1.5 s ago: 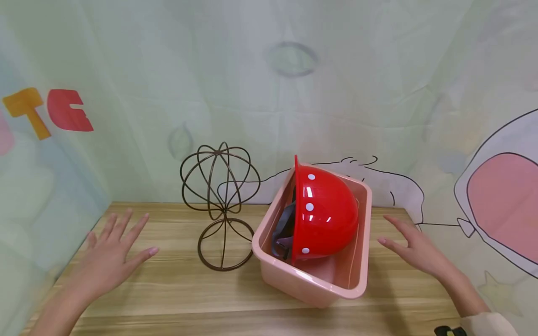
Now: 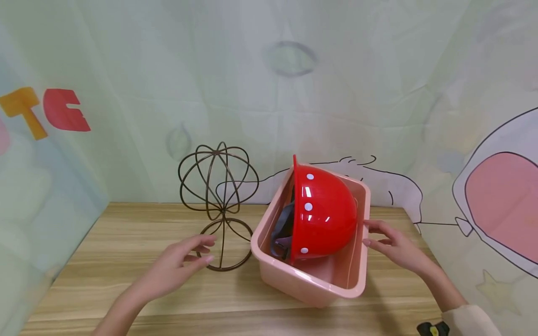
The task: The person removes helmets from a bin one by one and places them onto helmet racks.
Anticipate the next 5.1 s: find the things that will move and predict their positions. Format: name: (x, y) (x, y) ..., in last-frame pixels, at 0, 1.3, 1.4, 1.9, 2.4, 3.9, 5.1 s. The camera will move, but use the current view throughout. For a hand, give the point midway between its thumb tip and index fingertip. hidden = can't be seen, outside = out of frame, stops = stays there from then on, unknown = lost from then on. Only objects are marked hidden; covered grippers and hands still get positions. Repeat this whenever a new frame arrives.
left hand: (209, 247) (252, 228) (257, 226) (269, 224) (280, 216) (289, 211) (292, 211)

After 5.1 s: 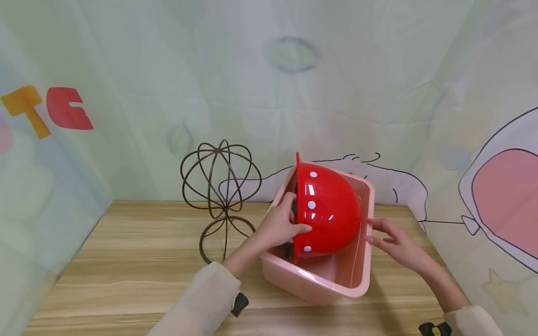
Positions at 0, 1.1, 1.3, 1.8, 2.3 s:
red safety helmet: (325, 210) (319, 211) (319, 211) (322, 204) (328, 185)
left hand: (295, 210) (282, 208) (283, 208) (283, 202) (280, 187)

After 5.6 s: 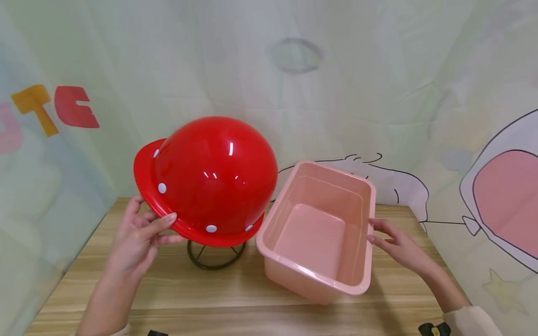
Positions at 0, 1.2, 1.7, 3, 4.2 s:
red safety helmet: (212, 180) (210, 182) (207, 181) (205, 172) (200, 169)
left hand: (159, 199) (150, 194) (142, 188) (147, 203) (135, 201)

